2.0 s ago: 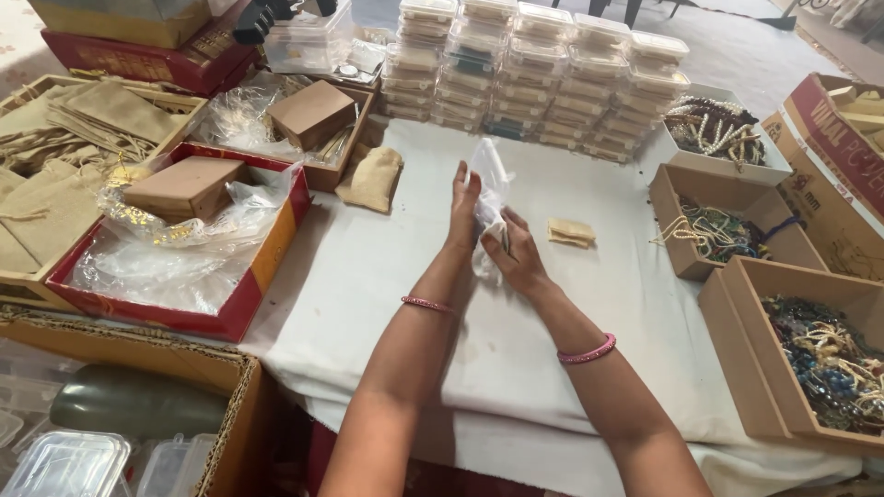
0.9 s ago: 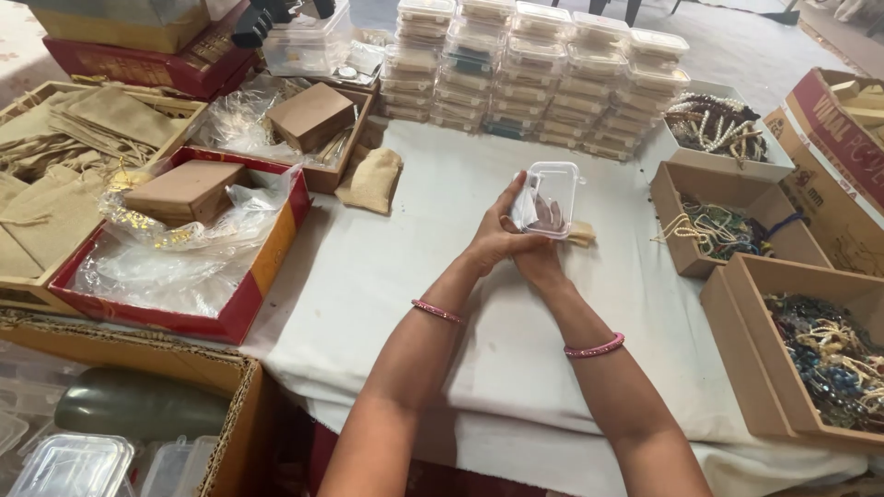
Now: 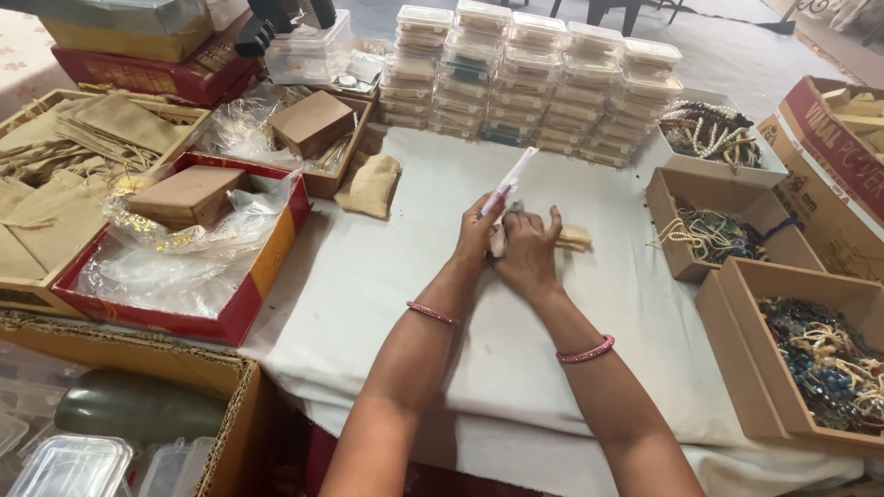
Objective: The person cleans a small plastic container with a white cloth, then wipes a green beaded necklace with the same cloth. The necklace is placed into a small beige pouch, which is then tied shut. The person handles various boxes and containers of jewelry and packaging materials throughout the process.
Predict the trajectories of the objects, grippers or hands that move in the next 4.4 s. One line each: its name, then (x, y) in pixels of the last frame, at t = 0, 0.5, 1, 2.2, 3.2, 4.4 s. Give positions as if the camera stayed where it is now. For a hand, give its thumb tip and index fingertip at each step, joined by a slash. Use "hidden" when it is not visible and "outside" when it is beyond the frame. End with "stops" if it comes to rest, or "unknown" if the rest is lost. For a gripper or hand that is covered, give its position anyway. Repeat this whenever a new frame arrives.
clear plastic lid: (510, 181) (480, 169) (505, 180) (503, 188) (477, 189) (480, 207)
white cloth: (501, 232) (510, 222) (495, 220) (495, 223) (655, 226) (637, 227)
small folded beige pouch: (573, 239) (573, 239) (573, 239) (573, 239) (573, 239) (505, 237)
left hand: (505, 198)/(512, 188) (479, 185)/(482, 175) (472, 184)/(503, 175) (472, 184)/(504, 184) (481, 205)/(472, 191) (485, 188)/(488, 216)
right hand: (489, 249)/(503, 218) (497, 238)/(496, 230) (485, 233)/(496, 205) (493, 236)/(499, 200) (596, 236)/(599, 208) (530, 225)/(523, 220)

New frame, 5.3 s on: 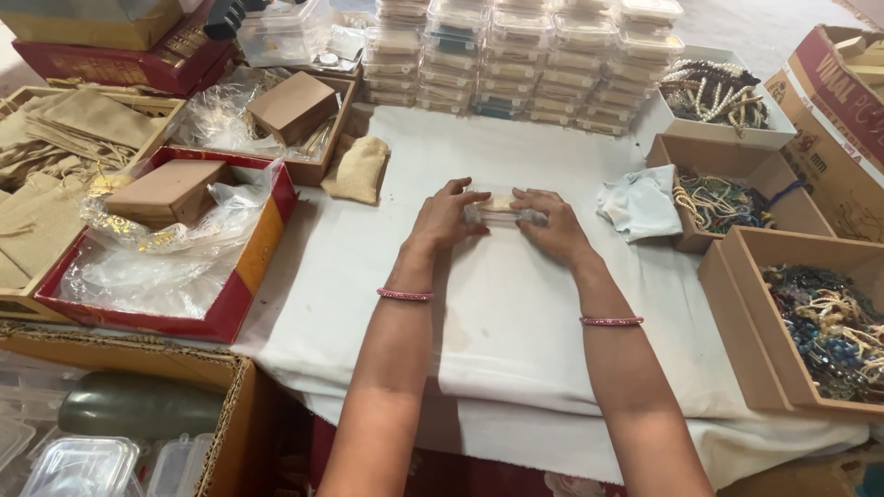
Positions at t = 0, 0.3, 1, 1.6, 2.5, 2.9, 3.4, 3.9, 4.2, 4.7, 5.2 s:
clear plastic lid: (499, 200) (498, 200) (497, 195) (499, 145) (407, 14) (397, 31) stops
small clear plastic container: (499, 214) (497, 213) (497, 209) (501, 155) (409, 29) (395, 47) stops
small folded beige pouch: (499, 204) (497, 202) (495, 198) (503, 150) (409, 25) (396, 44) stops
green beaded necklace: hidden hidden hidden hidden hidden hidden hidden hidden hidden (745, 194) (802, 146)
cream beaded necklace: hidden hidden hidden hidden hidden hidden (687, 204) (718, 180) (708, 202) (729, 209) (787, 142)
left hand: (484, 236)/(488, 195) (488, 233)/(486, 194) (490, 229)/(487, 186) (494, 228)/(503, 200) (505, 257)/(523, 234) (500, 256)/(518, 228) (487, 262)/(499, 233) (493, 263)/(501, 235) stops
right hand: (519, 225)/(511, 203) (518, 223)/(509, 205) (516, 222)/(509, 203) (519, 165)/(518, 151) (416, 48)/(410, 23) (636, 82)/(643, 84) (689, 214)/(697, 197) (781, 158)/(777, 157) (754, 189)/(754, 191) (751, 206)/(749, 201) (873, 84)/(876, 82)

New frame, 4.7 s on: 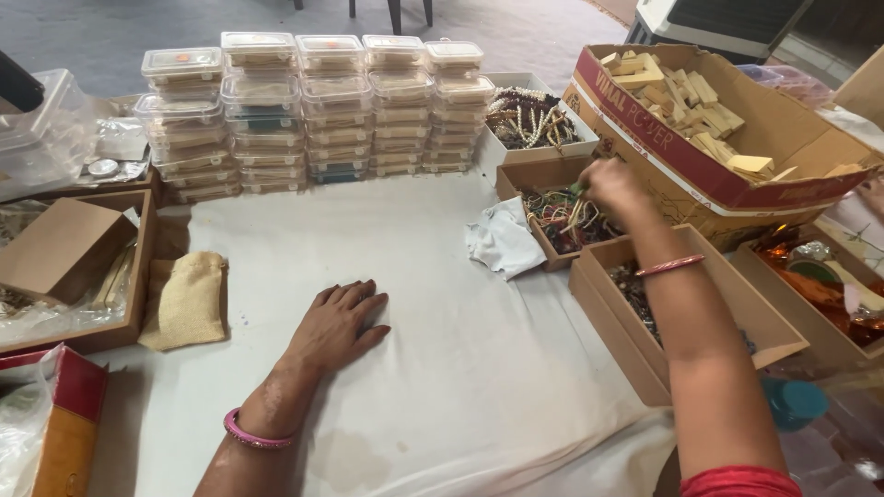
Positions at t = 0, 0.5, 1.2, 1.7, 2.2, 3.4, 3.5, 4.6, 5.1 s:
white cloth: (504, 239) (504, 239) (504, 239) (504, 239) (504, 239) (504, 239) (504, 239) (342, 268) (440, 235)
green beaded necklace: (579, 191) (611, 154) (416, 310) (429, 299) (424, 317) (362, 294) (362, 294) (347, 295) (365, 270)
red beaded necklace: hidden (594, 198) (459, 290) (459, 290) hidden (419, 307) (432, 307) (529, 303) (529, 303)
cream beaded necklace: (573, 214) (603, 162) (418, 304) (418, 304) (404, 319) hidden hidden hidden hidden
left hand: (383, 328)/(381, 296) (383, 330)/(380, 296) (379, 312)/(373, 274) (409, 330)/(401, 320) (405, 322)/(401, 315) (320, 273)/(314, 254) (312, 274)/(313, 252) (320, 274)/(320, 270) (313, 269)/(316, 268)
right hand: (585, 197)/(582, 192) (642, 90)/(643, 89) (457, 253)/(452, 235) (450, 267)/(446, 263) (421, 309)/(422, 294) (451, 302)/(453, 294) (471, 302)/(473, 295) (380, 284)/(360, 279) (429, 241)/(415, 235)

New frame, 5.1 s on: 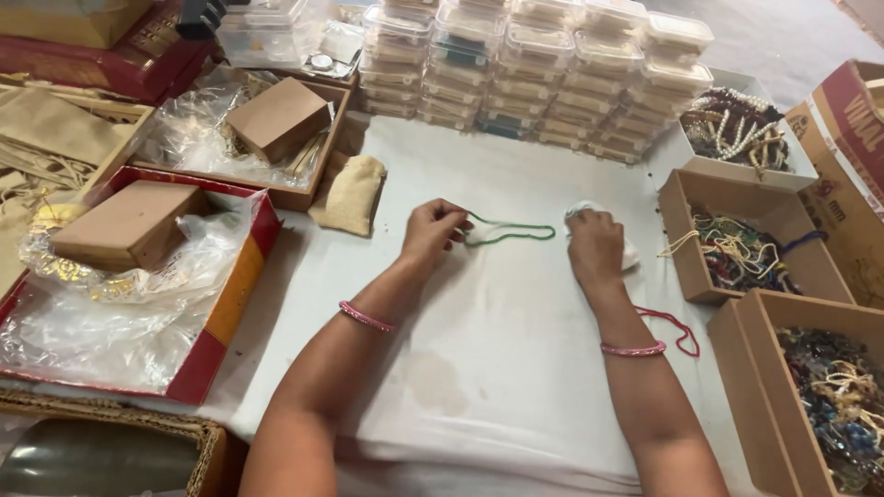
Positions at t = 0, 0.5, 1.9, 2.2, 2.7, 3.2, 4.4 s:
white cloth: (594, 225) (554, 233) (523, 221) (590, 218) (530, 210) (499, 211) (590, 210)
green beaded necklace: (506, 232) (491, 231) (517, 234) (520, 235) (496, 235) (541, 231) (522, 240)
left hand: (459, 213)/(462, 214) (441, 224)/(435, 221) (466, 236)/(462, 223) (465, 234)/(460, 229) (464, 238)/(454, 230) (470, 240)/(457, 231) (469, 242)/(458, 237)
right hand: (574, 229)/(562, 218) (551, 242)/(543, 241) (504, 253)/(492, 226) (586, 237)/(573, 219) (503, 250)/(501, 223) (504, 245)/(489, 222) (580, 237)/(575, 217)

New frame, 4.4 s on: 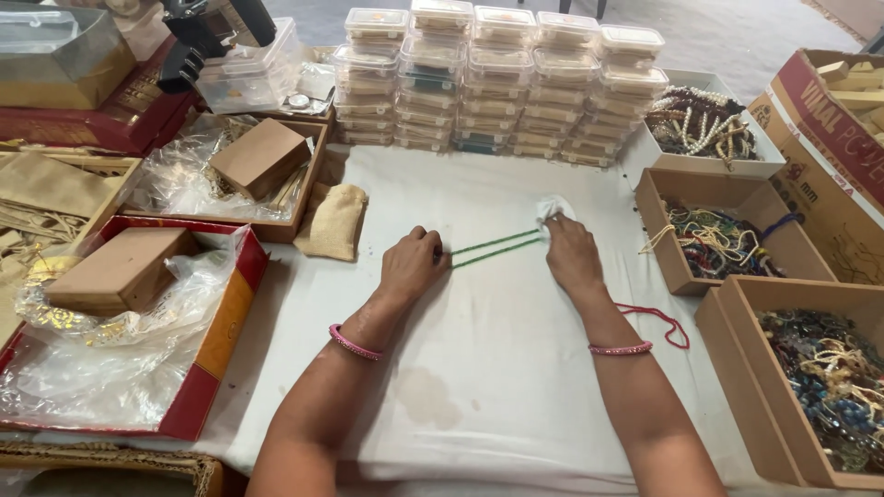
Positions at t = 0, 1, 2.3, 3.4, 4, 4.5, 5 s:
white cloth: (554, 213) (461, 241) (539, 205) (529, 220) (508, 227) (462, 245) (509, 203)
green beaded necklace: (495, 248) (527, 239) (495, 247) (490, 247) (484, 252) (522, 245) (493, 257)
left hand: (445, 257)/(435, 253) (445, 258)/(432, 253) (452, 257)/(443, 249) (456, 267)/(449, 263) (455, 269)/(450, 262) (464, 274)/(456, 259) (469, 275)/(453, 265)
right hand: (552, 240)/(546, 221) (474, 266)/(464, 243) (553, 233)/(540, 220) (549, 250)/(523, 231) (527, 248)/(509, 234) (483, 270)/(467, 257) (526, 235)/(514, 223)

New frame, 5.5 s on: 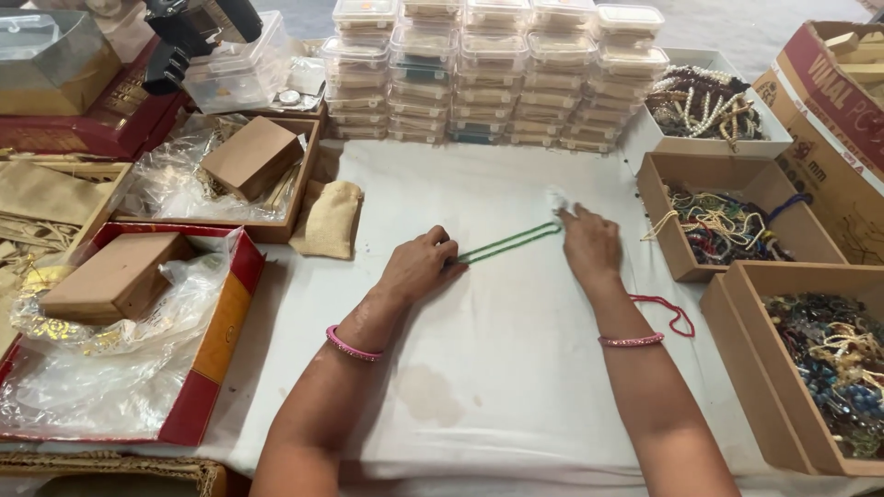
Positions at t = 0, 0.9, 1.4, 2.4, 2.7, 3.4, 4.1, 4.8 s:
white cloth: (559, 203) (579, 206) (490, 204) (502, 217) (541, 209) (541, 196) (552, 202) (566, 208)
green beaded necklace: (510, 243) (497, 229) (472, 241) (485, 250) (503, 244) stops
left hand: (464, 268)/(451, 260) (443, 246)/(438, 239) (442, 262)/(440, 256) (460, 267)/(456, 263) stops
right hand: (572, 223)/(556, 215) (562, 223)/(551, 218) (520, 232)/(494, 218) (515, 241)/(500, 224) (550, 226)/(538, 202) (541, 216)/(538, 202) (543, 223)/(546, 213) (566, 223)/(561, 213)

